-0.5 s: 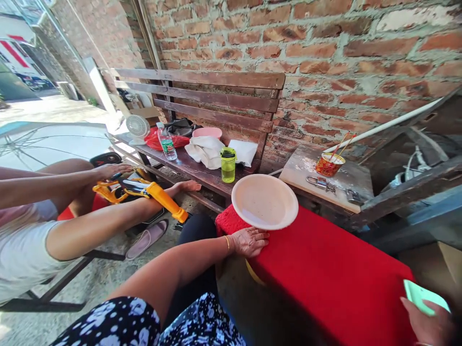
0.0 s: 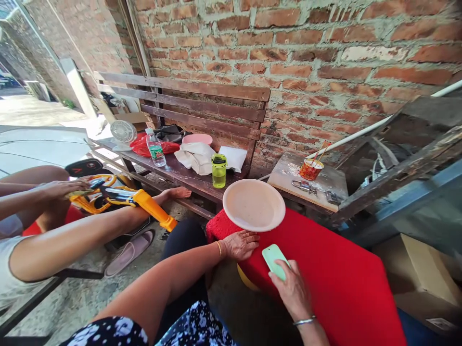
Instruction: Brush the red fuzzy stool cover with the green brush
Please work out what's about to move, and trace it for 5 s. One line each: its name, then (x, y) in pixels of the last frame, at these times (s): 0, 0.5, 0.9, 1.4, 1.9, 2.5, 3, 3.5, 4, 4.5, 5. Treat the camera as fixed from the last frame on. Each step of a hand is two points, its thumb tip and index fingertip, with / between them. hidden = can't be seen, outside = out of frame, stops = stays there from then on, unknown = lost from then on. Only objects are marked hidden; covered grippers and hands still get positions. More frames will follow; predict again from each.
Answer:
light green scrub brush: (275, 260) (289, 259) (300, 257) (336, 295) outside outside (305, 256) (318, 257) (381, 287) (296, 220) (426, 313)
left hand: (253, 251)/(259, 246) (264, 287)/(266, 282) (265, 300)/(263, 292) (255, 261)/(263, 255) (261, 270)/(271, 269) (261, 271)/(267, 270) (265, 286)/(273, 275) (259, 289)/(275, 268) (258, 286)/(275, 269) (255, 283)/(274, 266) (253, 280)/(272, 266)

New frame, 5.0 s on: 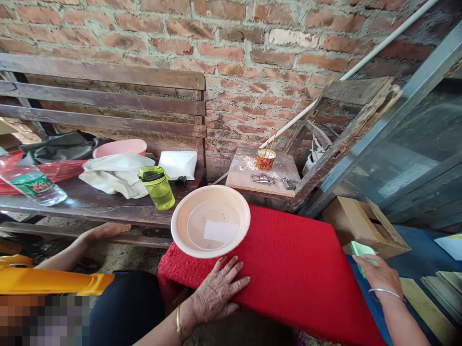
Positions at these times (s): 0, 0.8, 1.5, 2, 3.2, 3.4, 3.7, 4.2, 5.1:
light green scrub brush: (365, 257) (300, 251) (360, 273) (361, 267) (275, 240) (299, 239) (359, 255) (285, 231) (343, 288)
left hand: (232, 307)/(249, 279) (241, 295)/(245, 264) (241, 294)/(244, 263) (241, 294)/(244, 263) (242, 296)/(245, 263) stops
right hand: (355, 252)/(362, 256) (301, 264)/(300, 254) (357, 269)/(351, 269) (355, 268)/(356, 265) (279, 252)/(277, 241) (300, 251)/(300, 243) (347, 254)/(353, 252) (286, 242)/(286, 237) (345, 307)/(341, 295)

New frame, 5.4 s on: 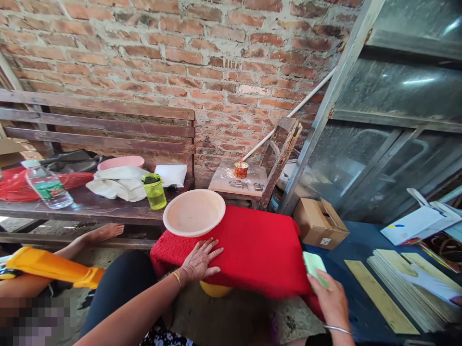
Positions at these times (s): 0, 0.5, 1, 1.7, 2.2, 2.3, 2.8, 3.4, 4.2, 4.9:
light green scrub brush: (315, 268) (318, 271) (263, 283) (245, 270) (231, 262) (255, 277) (258, 281) (253, 234) (278, 250) (245, 291)
left hand: (220, 270)/(223, 249) (218, 269)/(222, 249) (233, 287)/(241, 255) (241, 282)/(243, 264) (230, 279)/(228, 256) (249, 295)/(247, 266) (254, 305)/(252, 274) (255, 246)/(250, 231) (276, 261)/(276, 248) (242, 310)/(242, 297)
right hand: (312, 273)/(310, 272) (311, 277)/(314, 272) (270, 306)/(265, 286) (267, 275)/(263, 269) (298, 263)/(304, 264) (296, 262)/(302, 263) (296, 264)/(302, 264) (294, 265)/(299, 266) (301, 258)/(303, 252) (243, 313)/(236, 272)

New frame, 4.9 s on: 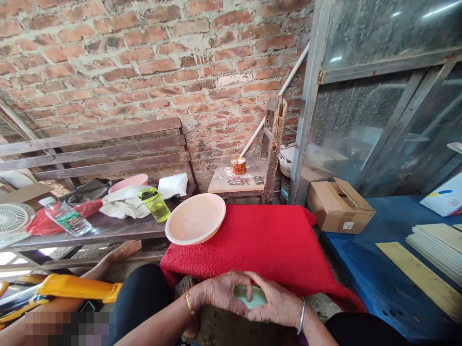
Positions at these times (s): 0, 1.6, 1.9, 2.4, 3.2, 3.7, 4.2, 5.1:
light green scrub brush: (250, 296) (311, 247) (234, 247) (318, 240) (324, 231) (243, 222) (329, 244) hidden
left hand: (248, 318)/(248, 303) (210, 258)/(216, 251) (210, 258)/(215, 250) (210, 257)/(215, 250) (210, 258)/(215, 249) (209, 259)/(215, 251) (212, 258)/(216, 250) (206, 257)/(212, 253)
right hand: (248, 322)/(239, 276) (302, 247)/(310, 242) (239, 259)/(236, 247) (306, 244)/(315, 242) (314, 230)/(319, 233) (243, 230)/(244, 222) (319, 248)/(329, 247) unknown

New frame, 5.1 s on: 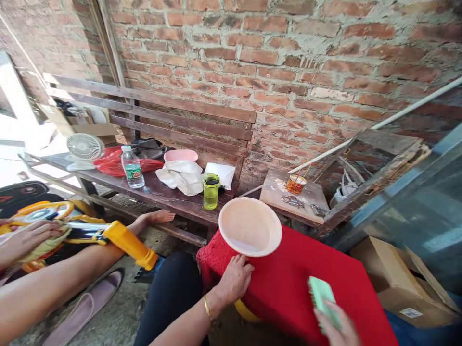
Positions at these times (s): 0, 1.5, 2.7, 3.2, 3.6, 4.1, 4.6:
light green scrub brush: hidden (287, 253) hidden hidden hidden (290, 260) (421, 330)
left hand: (249, 272)/(254, 270) (258, 286)/(262, 281) (257, 289)/(262, 286) unknown

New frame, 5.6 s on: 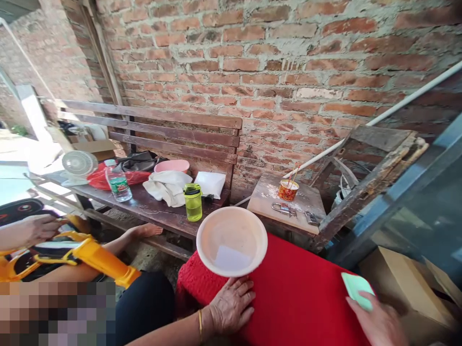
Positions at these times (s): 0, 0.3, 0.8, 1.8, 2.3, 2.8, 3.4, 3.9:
light green scrub brush: (359, 290) (272, 244) (338, 265) outside (402, 340) (387, 311) (280, 247) (414, 344)
left hand: (254, 314)/(256, 298) (248, 311)/(255, 298) (248, 312)/(255, 299) (246, 304)/(253, 296) (245, 304)/(254, 296) (249, 308)/(254, 297) (245, 306)/(255, 297) (245, 304)/(254, 297)
right hand: (350, 294)/(354, 294) (270, 255)/(269, 249) (337, 274)/(338, 270) outside (410, 337)/(398, 334) (362, 303)/(365, 300) (281, 261)/(280, 250) (406, 329)/(405, 332)

